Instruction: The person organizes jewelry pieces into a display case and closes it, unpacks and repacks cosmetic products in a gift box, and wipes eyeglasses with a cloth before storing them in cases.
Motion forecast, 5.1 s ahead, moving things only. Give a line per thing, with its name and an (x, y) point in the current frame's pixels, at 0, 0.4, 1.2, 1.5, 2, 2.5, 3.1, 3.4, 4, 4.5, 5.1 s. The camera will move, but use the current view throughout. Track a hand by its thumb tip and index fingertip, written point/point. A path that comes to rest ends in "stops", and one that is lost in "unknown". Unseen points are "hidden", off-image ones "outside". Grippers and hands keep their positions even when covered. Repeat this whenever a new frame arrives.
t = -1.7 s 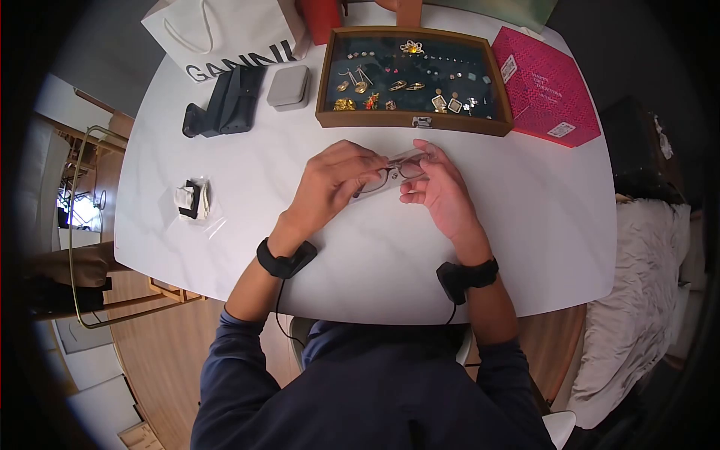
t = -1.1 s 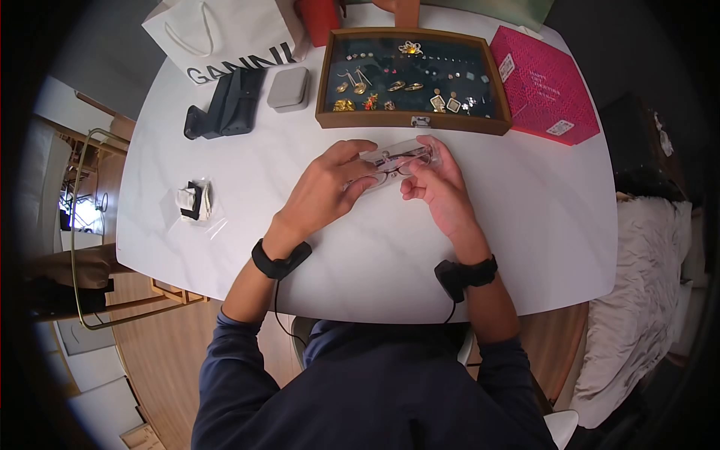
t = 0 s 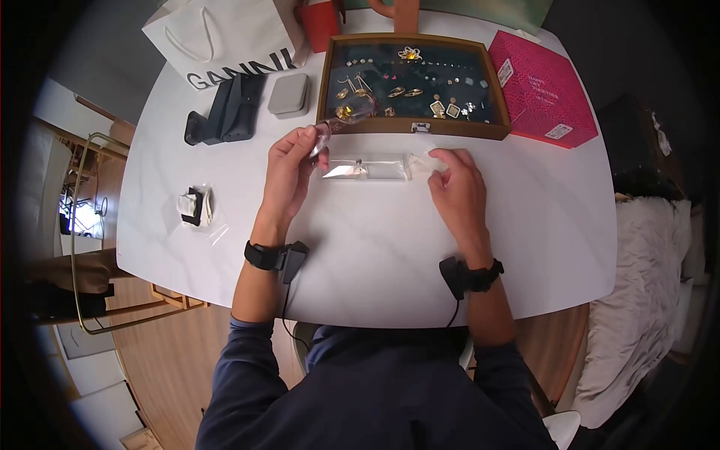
purple-framed eyeglasses: (341, 119) (364, 135) (372, 148) (372, 158) (382, 161) (377, 171) (356, 185) (365, 194) (358, 171) (376, 164) (379, 150)
white cleaning cloth: (425, 165) (443, 145) (353, 175) (378, 168) (376, 177) (401, 170) (373, 186) (379, 186) (401, 173) (434, 162) (452, 168)
left hand: (309, 130)/(327, 135) (352, 165)/(359, 156) (372, 192)/(372, 176) (370, 199)/(366, 187) (364, 207)/(366, 198) (350, 205)/(349, 201) (366, 196)/(369, 182) (370, 204)/(372, 180) (350, 169)/(344, 162) (323, 149)/(322, 149) (320, 151)/(321, 138)
right hand: (429, 179)/(429, 160) (452, 153)/(451, 142) (371, 188)/(359, 173) (392, 169)/(385, 159) (394, 176)/(384, 166) (412, 165)/(407, 158) (388, 193)/(364, 169) (394, 197)/(381, 174) (411, 182)/(392, 160) (421, 170)/(416, 158) (430, 183)/(430, 175)

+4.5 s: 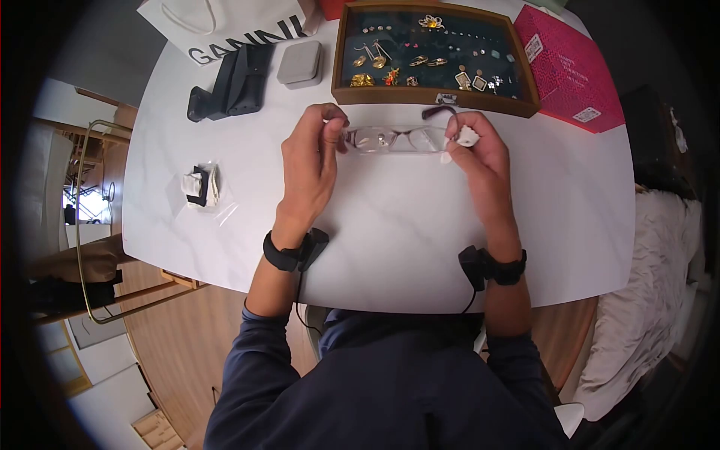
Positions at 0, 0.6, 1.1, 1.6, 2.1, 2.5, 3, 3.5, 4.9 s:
purple-framed eyeglasses: (401, 137) (406, 122) (419, 126) (438, 128) (416, 130) (414, 136) (415, 136) (388, 122) (400, 131)
white cleaning cloth: (465, 138) (488, 147) (435, 141) (410, 145) (435, 142) (413, 148) (429, 146) (475, 155) (462, 191)
left hand: (341, 120)/(340, 121) (338, 122)/(339, 108) (369, 146)/(363, 131) (393, 169)/(392, 159) (384, 159)/(380, 148) (383, 168)/(380, 158) (382, 164)/(378, 154) (362, 142)/(357, 120) (342, 123)/(343, 109)
right hand: (449, 146)/(444, 133) (463, 161)/(464, 152) (456, 145)/(465, 139) (424, 157)/(414, 142) (447, 150)/(435, 134) (434, 151)/(424, 131) (450, 142)/(444, 124) (471, 135)/(462, 124) (437, 174)/(433, 154)

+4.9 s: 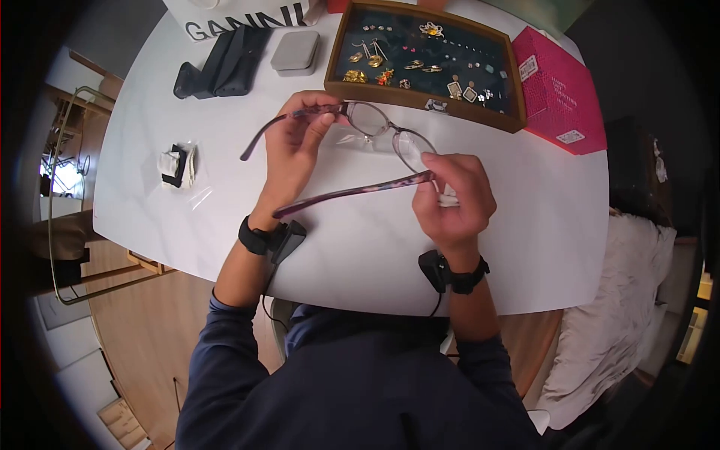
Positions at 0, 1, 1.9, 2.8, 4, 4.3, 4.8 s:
purple-framed eyeglasses: (393, 130) (396, 135) (382, 131) (448, 94) (400, 119) (390, 128) (401, 128)
clear plastic glasses case: (369, 143) (369, 143) (369, 143) (369, 143) (358, 101) (377, 124) (401, 133)
white cleaning cloth: (448, 196) (442, 175) (441, 178) (473, 172) (457, 168) (430, 170) (396, 186)
left hand: (334, 116)/(337, 101) (327, 110)/(343, 119) (337, 118)/(334, 116) (337, 130)/(340, 96) (324, 104)/(319, 99) (338, 114)/(332, 104) (369, 156)/(390, 119)
right hand: (424, 177)/(424, 156) (449, 136)/(445, 125) (443, 147)/(426, 148) (475, 131)/(460, 108) (430, 157)/(436, 135) (408, 161)/(417, 135) (386, 173)/(382, 141)

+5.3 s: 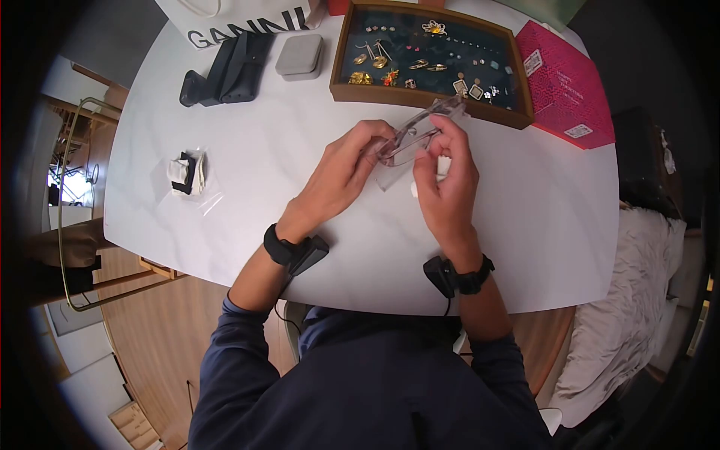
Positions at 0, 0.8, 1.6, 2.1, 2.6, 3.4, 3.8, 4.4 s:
purple-framed eyeglasses: (416, 130) (413, 131) (410, 145) (405, 134) (411, 137) (422, 147) (410, 146) (401, 144)
clear plastic glasses case: (416, 139) (413, 139) (410, 147) (405, 140) (411, 139) (420, 149) (409, 149) (400, 145)
white cleaning cloth: (441, 169) (421, 169) (421, 180) (420, 177) (427, 176) (444, 168) (439, 170) (437, 167)
left hand: (378, 147)/(390, 131) (386, 175)/(398, 139) (399, 169)/(401, 138) (386, 151)/(386, 124) (381, 167)/(386, 145) (400, 168)/(401, 145) (393, 156)/(395, 139) (387, 151)/(389, 135)
right hand: (419, 156)/(429, 119) (409, 158)/(406, 131) (414, 154)/(424, 129) (423, 151)/(414, 130) (430, 148)/(447, 119) (456, 134)/(445, 121) (445, 135)/(435, 131) (443, 135)/(434, 129)

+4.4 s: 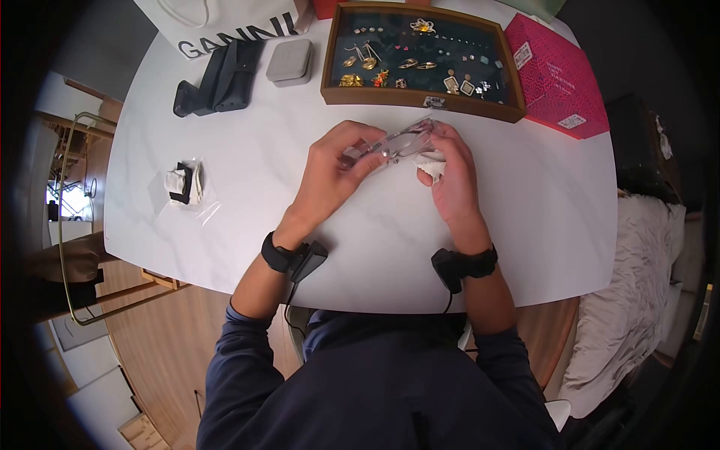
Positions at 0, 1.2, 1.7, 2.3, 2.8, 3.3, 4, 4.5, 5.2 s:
purple-framed eyeglasses: (393, 144) (390, 139) (260, 52) (261, 63) (262, 73) stops
clear plastic glasses case: (393, 145) (390, 141) (261, 52) (262, 63) (262, 74) stops
white cleaning cloth: (431, 165) (400, 201) (416, 190) (416, 194) (415, 198) (424, 186) (415, 195) (415, 184) (417, 178)
black leather snap case: (236, 75) (236, 75) (236, 75) (236, 75) (208, 68) (409, 137) (398, 149) (402, 149) (380, 151)
left hand: (380, 152)/(381, 135) (383, 159)/(381, 132) (266, 81)/(251, 65) (261, 71)/(254, 60) (199, 80)/(200, 78) (375, 161)/(372, 144) (375, 144)/(366, 139) (385, 146)/(382, 114) (344, 125)/(357, 116)
right hand: (435, 133)/(426, 127) (394, 158)/(387, 153) (417, 146)/(406, 136) unknown

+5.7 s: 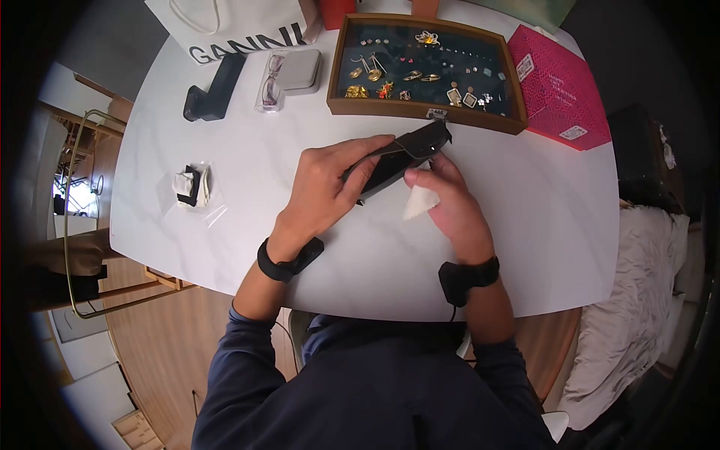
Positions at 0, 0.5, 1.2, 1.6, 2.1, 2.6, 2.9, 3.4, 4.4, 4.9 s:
white cleaning cloth: (420, 200) (419, 197) (415, 196) (424, 190) (447, 166) (425, 154) (425, 145) (391, 161) (356, 211) (411, 173)
black leather snap case: (397, 162) (387, 165) (375, 183) (381, 191) (352, 183) stops
dark sunglasses with red arms: hidden (403, 166) (388, 159) (375, 159) (350, 142) (392, 184) (387, 184) (381, 184) (388, 176) (375, 159)
left hand: (370, 159)/(386, 139) (353, 157)/(356, 149) (374, 181)/(371, 176) (368, 169)/(361, 171) (332, 126)/(348, 140) (384, 174)/(401, 169) (379, 178)/(397, 174) (375, 176)/(394, 171) (383, 153)/(401, 157) (372, 170)/(372, 156)
right hand: (411, 173)/(407, 146) (416, 165)/(411, 143) (393, 169)/(411, 135) (409, 161)/(418, 141) (453, 159)/(454, 135) (425, 162)/(422, 151) (436, 156)/(426, 141) (405, 178)/(394, 163) (367, 215)/(357, 210) (424, 178)/(404, 159)

